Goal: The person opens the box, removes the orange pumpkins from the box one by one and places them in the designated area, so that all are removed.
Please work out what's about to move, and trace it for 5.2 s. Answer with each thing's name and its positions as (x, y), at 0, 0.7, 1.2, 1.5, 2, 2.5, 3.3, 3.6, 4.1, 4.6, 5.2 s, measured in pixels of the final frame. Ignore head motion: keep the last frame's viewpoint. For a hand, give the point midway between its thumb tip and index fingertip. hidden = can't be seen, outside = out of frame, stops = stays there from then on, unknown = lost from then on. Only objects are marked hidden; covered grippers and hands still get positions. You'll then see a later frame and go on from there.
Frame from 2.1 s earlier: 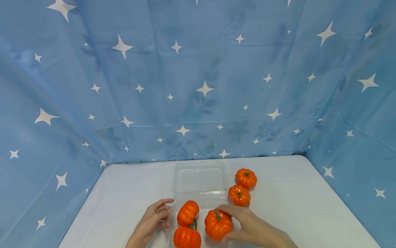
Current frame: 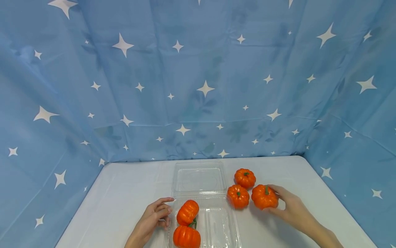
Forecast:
right hand: (268, 199) (271, 195) (270, 192) (269, 191) (269, 189) (262, 186) (242, 195) (234, 200) (221, 206) (207, 216) (194, 230)

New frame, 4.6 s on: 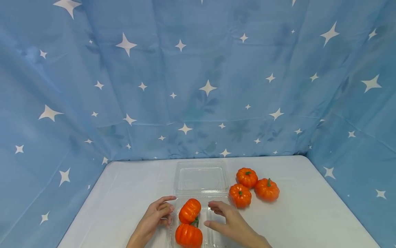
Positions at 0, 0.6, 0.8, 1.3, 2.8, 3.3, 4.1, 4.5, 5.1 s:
orange toy pumpkin: (189, 236) (189, 236) (188, 236) (186, 237) (195, 233) (204, 232) (215, 227) (223, 221) (234, 216)
small orange toy pumpkin: (190, 211) (190, 211) (190, 211) (190, 211) (193, 212) (198, 210) (203, 210) (206, 213) (214, 218)
right hand: (209, 215) (195, 228) (193, 230) (190, 237) (200, 232) (208, 231) (221, 225) (230, 219) (241, 216)

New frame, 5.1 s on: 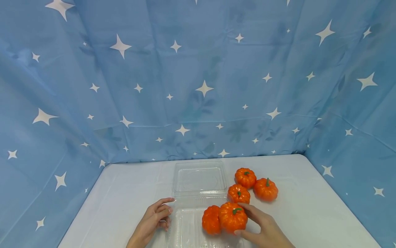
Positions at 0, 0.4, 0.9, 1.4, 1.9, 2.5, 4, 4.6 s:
orange toy pumpkin: (233, 217) (238, 214) (254, 210) (264, 206) stops
right hand: (239, 217) (245, 215) (260, 211) (269, 208) (268, 209) (267, 209) (243, 206) (225, 212)

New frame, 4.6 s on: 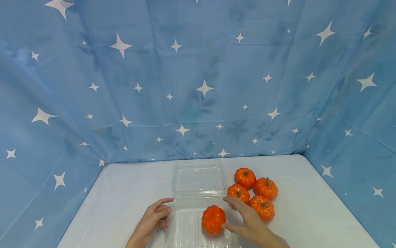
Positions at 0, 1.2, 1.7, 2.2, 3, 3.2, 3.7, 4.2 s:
small orange toy pumpkin: (213, 220) (211, 221) (212, 218) (219, 212) (228, 211) (233, 209) (243, 209) (245, 211)
right hand: (224, 212) (216, 222) (213, 220) (215, 215) (227, 209) (234, 209) (245, 209) (244, 214)

